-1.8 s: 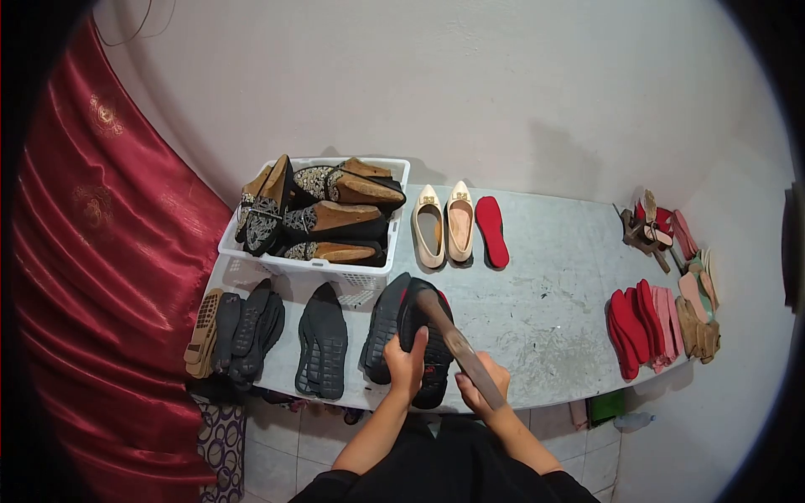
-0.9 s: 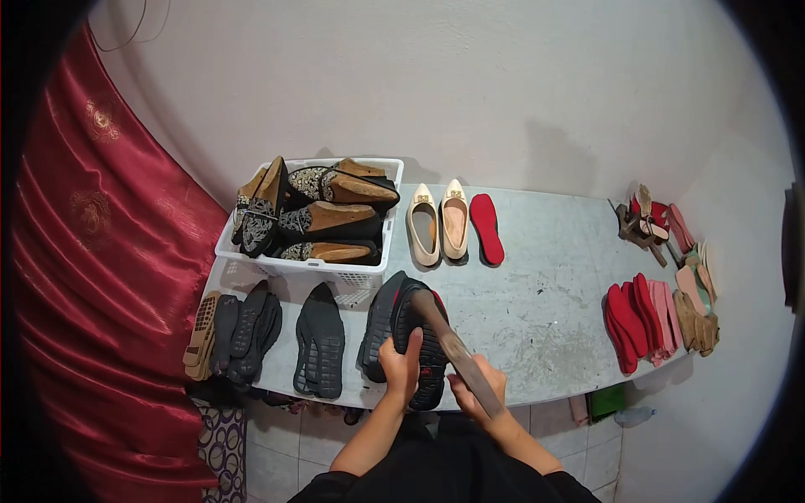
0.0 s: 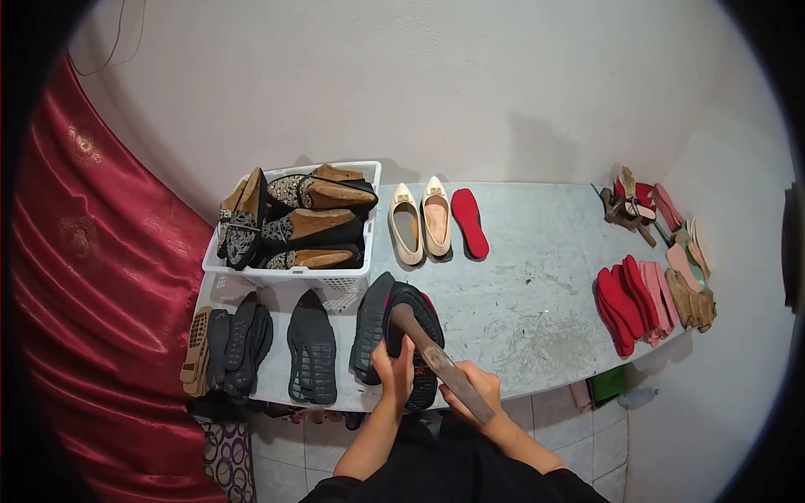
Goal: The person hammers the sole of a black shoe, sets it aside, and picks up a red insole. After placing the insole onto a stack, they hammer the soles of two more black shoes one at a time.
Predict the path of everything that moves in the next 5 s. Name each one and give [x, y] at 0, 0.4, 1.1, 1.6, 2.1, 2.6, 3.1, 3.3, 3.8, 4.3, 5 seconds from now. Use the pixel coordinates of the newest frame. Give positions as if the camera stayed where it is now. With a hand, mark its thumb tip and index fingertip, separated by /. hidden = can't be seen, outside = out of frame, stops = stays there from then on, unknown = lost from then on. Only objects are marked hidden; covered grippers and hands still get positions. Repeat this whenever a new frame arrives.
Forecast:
red shoe with black sole: [416, 346] [417, 341] [401, 337] [385, 338] [374, 334] [367, 327] [358, 319] [351, 315] [334, 308] [329, 306] [348, 310]
hammer: [438, 360] [440, 349] [459, 354] [451, 359] [444, 362] [431, 364] [434, 370] [436, 370] [419, 377] [410, 383] [415, 367]
left hand: [406, 333]/[407, 338] [408, 330]/[411, 333] [392, 327]/[393, 329] [373, 326]/[374, 323] [357, 319]/[363, 316] [345, 311]/[353, 309] [334, 297]/[343, 295] [326, 290]/[335, 287] [306, 290]/[314, 283] [300, 287]/[307, 283] [322, 293]/[330, 286]
right hand: [438, 383]/[450, 370] [443, 379]/[456, 364] [444, 380]/[457, 367] [435, 390]/[447, 377] [430, 391]/[441, 378] [426, 391]/[436, 380] [430, 396]/[437, 386] [432, 394]/[440, 386] [432, 398]/[437, 388] [425, 405]/[432, 395] [420, 388]/[428, 377]

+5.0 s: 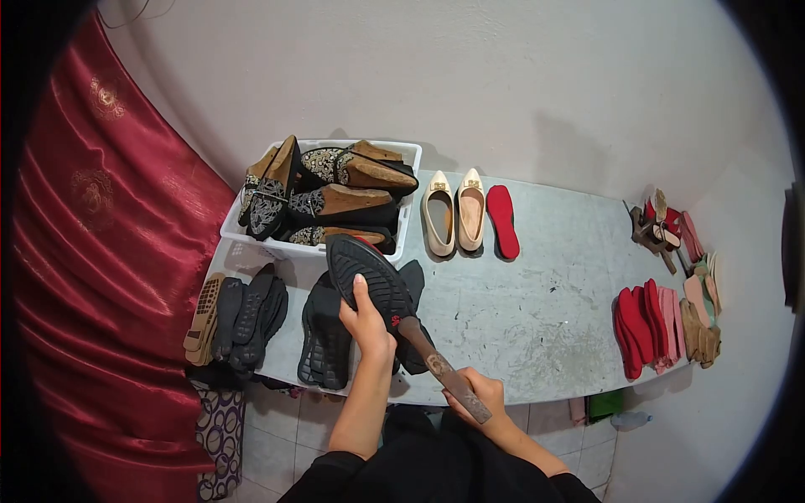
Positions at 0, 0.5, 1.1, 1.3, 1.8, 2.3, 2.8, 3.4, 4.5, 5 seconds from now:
red shoe with black sole: [380, 299] [408, 312] [427, 319] [449, 330] [461, 338] [473, 336] [477, 334] [468, 312] [400, 301] [390, 296]
hammer: [441, 367] [452, 352] [492, 340] [489, 332] [504, 352] [489, 372] [547, 352] [523, 349] [461, 389] [472, 398]
left hand: [355, 279]/[362, 272] [388, 289]/[400, 287] [419, 309]/[420, 302] [443, 320]/[441, 318] [455, 334]/[451, 330] [469, 331]/[461, 341] [475, 326]/[473, 323] [452, 301]/[460, 295] [378, 286]/[386, 280] [363, 280]/[373, 272]
right hand: [444, 389]/[453, 379] [456, 380]/[464, 373] [474, 379]/[481, 363] [481, 370]/[487, 354] [482, 387]/[489, 379] [479, 405]/[493, 391] [514, 381]/[518, 370] [505, 380]/[514, 373] [471, 413]/[480, 405] [476, 425]/[482, 414]

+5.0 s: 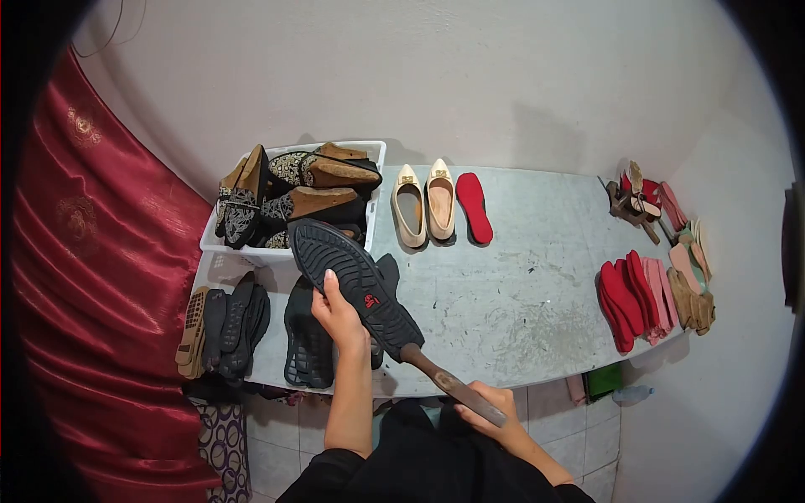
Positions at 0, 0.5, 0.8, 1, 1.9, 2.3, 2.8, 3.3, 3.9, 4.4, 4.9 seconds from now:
red shoe with black sole: [356, 287] [372, 295] [396, 302] [403, 307] [424, 315] [409, 310] [376, 295] [351, 292] [348, 291] [347, 293] [368, 299]
hammer: [449, 382] [448, 365] [451, 354] [457, 342] [486, 311] [468, 328] [445, 351] [434, 357] [435, 360] [446, 369] [442, 368]
left hand: [328, 273]/[338, 265] [349, 282]/[358, 276] [376, 294]/[383, 286] [387, 297]/[394, 292] [411, 308]/[411, 303] [396, 301]/[399, 295] [355, 286]/[362, 282] [322, 287]/[330, 277] [316, 281]/[327, 276] [315, 283]/[328, 276] [339, 288]/[351, 279]
right hand: [456, 410]/[461, 398] [451, 395]/[458, 384] [450, 382]/[461, 371] [453, 374]/[463, 365] [456, 348]/[464, 338] [464, 362]/[472, 354] [449, 378]/[462, 369] [442, 379]/[452, 374] [452, 385]/[459, 375] [454, 395]/[463, 388] [446, 391]/[458, 382]

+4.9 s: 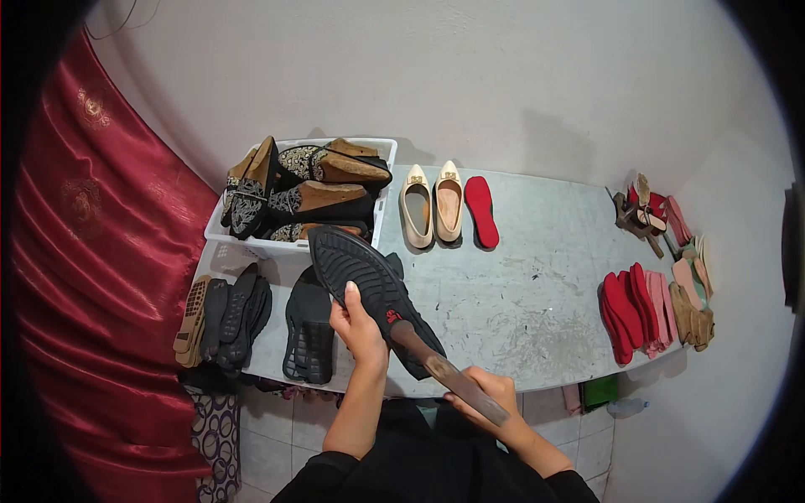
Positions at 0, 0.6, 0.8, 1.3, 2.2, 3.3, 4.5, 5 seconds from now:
red shoe with black sole: [374, 297] [404, 305] [411, 307] [445, 322] [452, 332] [458, 320] [379, 297] [370, 297]
hammer: [444, 370] [465, 353] [465, 351] [486, 336] [483, 323] [511, 312] [441, 370] [447, 381]
left hand: [346, 284]/[357, 276] [388, 295]/[395, 290] [398, 297]/[402, 293] [435, 317]/[436, 318] [444, 318]/[447, 325] [451, 309]/[450, 310] [359, 289]/[369, 286] [346, 286]/[356, 281]
right hand: [447, 393]/[459, 385] [455, 380]/[466, 371] [456, 377]/[468, 367] [474, 364]/[482, 355] [470, 353]/[482, 345] [478, 337]/[488, 327] [436, 389]/[448, 381] [446, 401]/[455, 393]

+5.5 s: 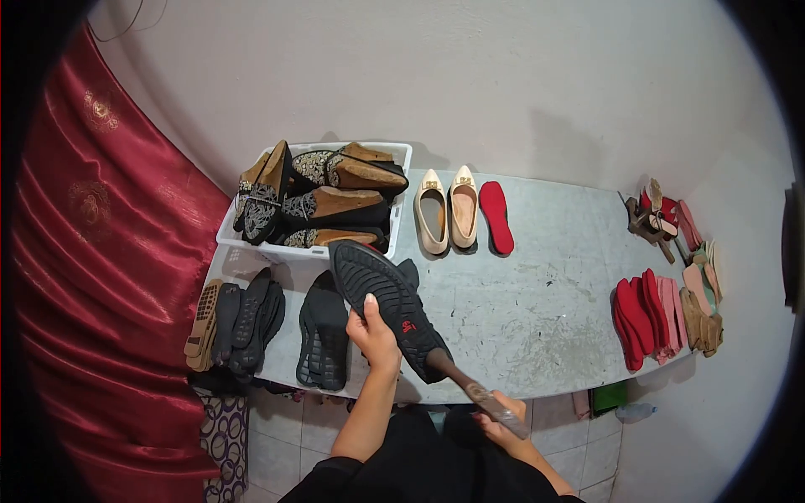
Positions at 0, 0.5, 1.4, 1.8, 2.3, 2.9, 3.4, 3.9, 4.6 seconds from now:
red shoe with black sole: [391, 308] [415, 320] [445, 335] [450, 326] [447, 326] [426, 324] [415, 320] [387, 317] [395, 313]
hammer: [477, 392] [483, 371] [476, 322] [476, 346] [481, 340] [479, 343] [472, 372] [469, 383] [466, 400]
left hand: [367, 295]/[377, 291] [392, 308]/[399, 302] [440, 328]/[439, 319] [439, 319]/[440, 319] [441, 319]/[436, 317] [415, 314]/[415, 309] [395, 307]/[400, 301] [364, 304]/[374, 299] [374, 301]/[380, 295]
right hand: [467, 413]/[477, 403] [467, 396]/[478, 386] [466, 351]/[474, 341] [466, 376]/[481, 364] [471, 370]/[483, 359] [460, 372]/[477, 361] [461, 392]/[474, 383] [461, 405]/[477, 395] [474, 416]/[482, 406]

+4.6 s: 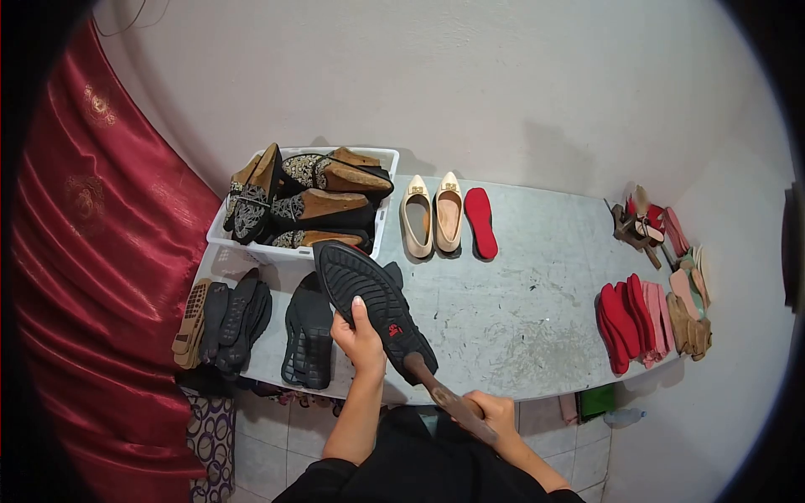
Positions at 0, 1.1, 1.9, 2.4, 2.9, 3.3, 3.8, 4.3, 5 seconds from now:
red shoe with black sole: [376, 309] [407, 322] [424, 325] [414, 316] [403, 314] [398, 306] [394, 302] [381, 294] [359, 291]
hammer: [447, 397] [499, 349] [462, 343] [433, 354] [464, 316] [451, 337] [440, 349] [433, 368] [440, 382]
left hand: [355, 298]/[362, 292] [396, 318]/[397, 310] [413, 324]/[412, 320] [412, 314]/[403, 316] [396, 306]/[394, 303] [384, 299]/[389, 294] [375, 290]/[385, 285] [359, 280]/[369, 276] [336, 280]/[345, 275]
right hand: [454, 414]/[462, 404] [476, 375]/[479, 372] [441, 370]/[455, 361] [432, 377]/[446, 367] [452, 345]/[457, 344] [441, 362]/[452, 354] [441, 363]/[454, 359] [438, 381]/[453, 374] [452, 398]/[461, 392]

